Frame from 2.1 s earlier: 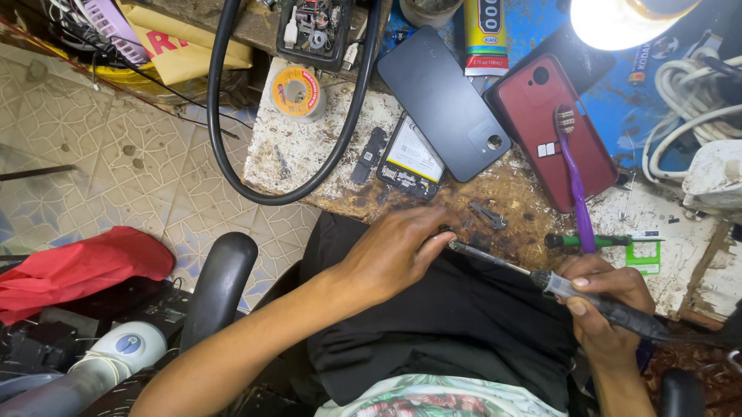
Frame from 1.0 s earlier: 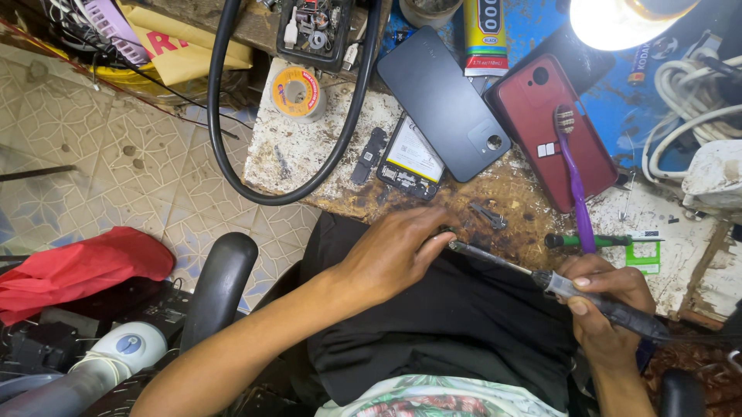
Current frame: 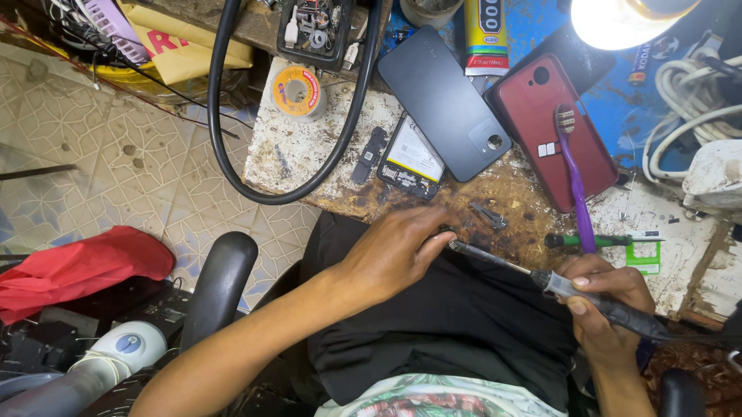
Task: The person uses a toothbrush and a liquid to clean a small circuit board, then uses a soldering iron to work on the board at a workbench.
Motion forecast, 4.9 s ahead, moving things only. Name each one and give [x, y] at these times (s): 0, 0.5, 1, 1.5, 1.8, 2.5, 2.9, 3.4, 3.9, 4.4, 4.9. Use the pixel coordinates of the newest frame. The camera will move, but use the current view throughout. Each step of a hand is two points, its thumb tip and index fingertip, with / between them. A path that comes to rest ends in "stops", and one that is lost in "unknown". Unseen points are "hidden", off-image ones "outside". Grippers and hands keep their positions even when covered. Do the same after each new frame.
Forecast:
soldering iron with grey and black handle: [559, 285] [559, 284] [559, 284] [559, 284] [559, 284] [559, 285] [559, 285] [559, 285] [559, 285] [562, 285] [589, 279]
right hand: [572, 300]/[585, 288] [571, 300]/[584, 288] [572, 300]/[584, 288] [572, 299]/[585, 289] [572, 301]/[585, 288] [573, 299]/[586, 288] [572, 299]/[585, 289] [572, 299]/[584, 289] [572, 299]/[585, 288] [575, 299]/[588, 288] [607, 293]/[613, 280]

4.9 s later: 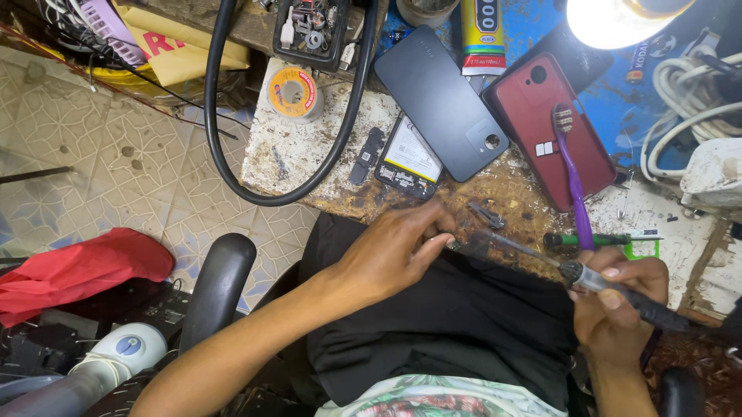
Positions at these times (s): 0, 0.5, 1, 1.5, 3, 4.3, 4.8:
soldering iron with grey and black handle: [587, 278] [598, 275] [598, 275] [597, 276] [595, 275] [569, 288] [568, 287]
small green circuit board: [452, 242] [483, 286] [491, 311] [493, 314] [492, 315] [456, 243] [457, 242]
left hand: [451, 239]/[449, 237] [474, 280]/[460, 273] [480, 307]/[464, 296] [481, 311]/[467, 301] [479, 314]/[466, 303] [453, 246]/[447, 241] [454, 246]/[446, 241]
right hand: [605, 292]/[611, 279] [618, 289]/[622, 274] [617, 288]/[621, 275] [615, 288]/[619, 275] [614, 290]/[617, 275] [585, 304]/[590, 290] [583, 304]/[590, 288]

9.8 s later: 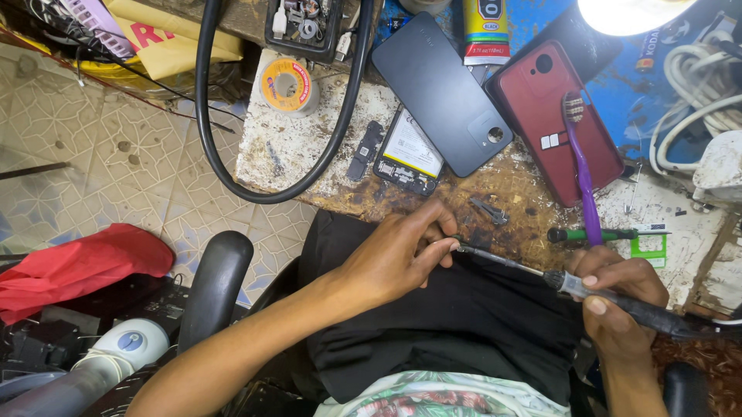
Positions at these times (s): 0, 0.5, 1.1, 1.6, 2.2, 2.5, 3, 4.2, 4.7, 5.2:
soldering iron with grey and black handle: [572, 285] [587, 276] [587, 276] [598, 273] [575, 277] [557, 280] [553, 280] [552, 279] [551, 279] [567, 274]
small green circuit board: [459, 242] [462, 243] [459, 244] [447, 220] [451, 226] stops
left hand: [456, 245]/[449, 240] [455, 244]/[450, 240] [457, 245]/[451, 240] [453, 228]/[453, 212] [452, 247]/[454, 204] stops
right hand: [590, 303]/[595, 287] [598, 293]/[602, 275] [611, 286]/[602, 268] [624, 283]/[616, 267] [587, 291]/[592, 274] [563, 294]/[576, 275] [559, 294]/[573, 276] [558, 293]/[571, 275] [557, 294]/[569, 275] [569, 291]/[588, 272]

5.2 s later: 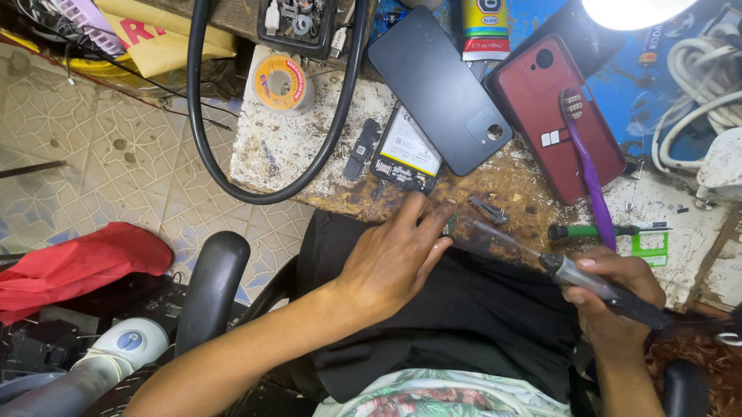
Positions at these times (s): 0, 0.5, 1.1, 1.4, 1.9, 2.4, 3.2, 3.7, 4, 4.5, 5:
soldering iron with grey and black handle: [568, 272] [581, 270] [574, 263] [573, 271] [547, 303] [581, 287] [610, 293] [638, 266] [653, 268] [658, 277] [648, 268]
right hand: [571, 290]/[589, 271] [599, 286]/[600, 267] [604, 280]/[600, 260] [600, 286]/[602, 270] [551, 331]/[570, 308] [568, 300]/[599, 288] [627, 295]/[646, 295] [699, 319]/[671, 269] [685, 313]/[688, 291] [674, 310]/[698, 299] [659, 305]/[688, 300]

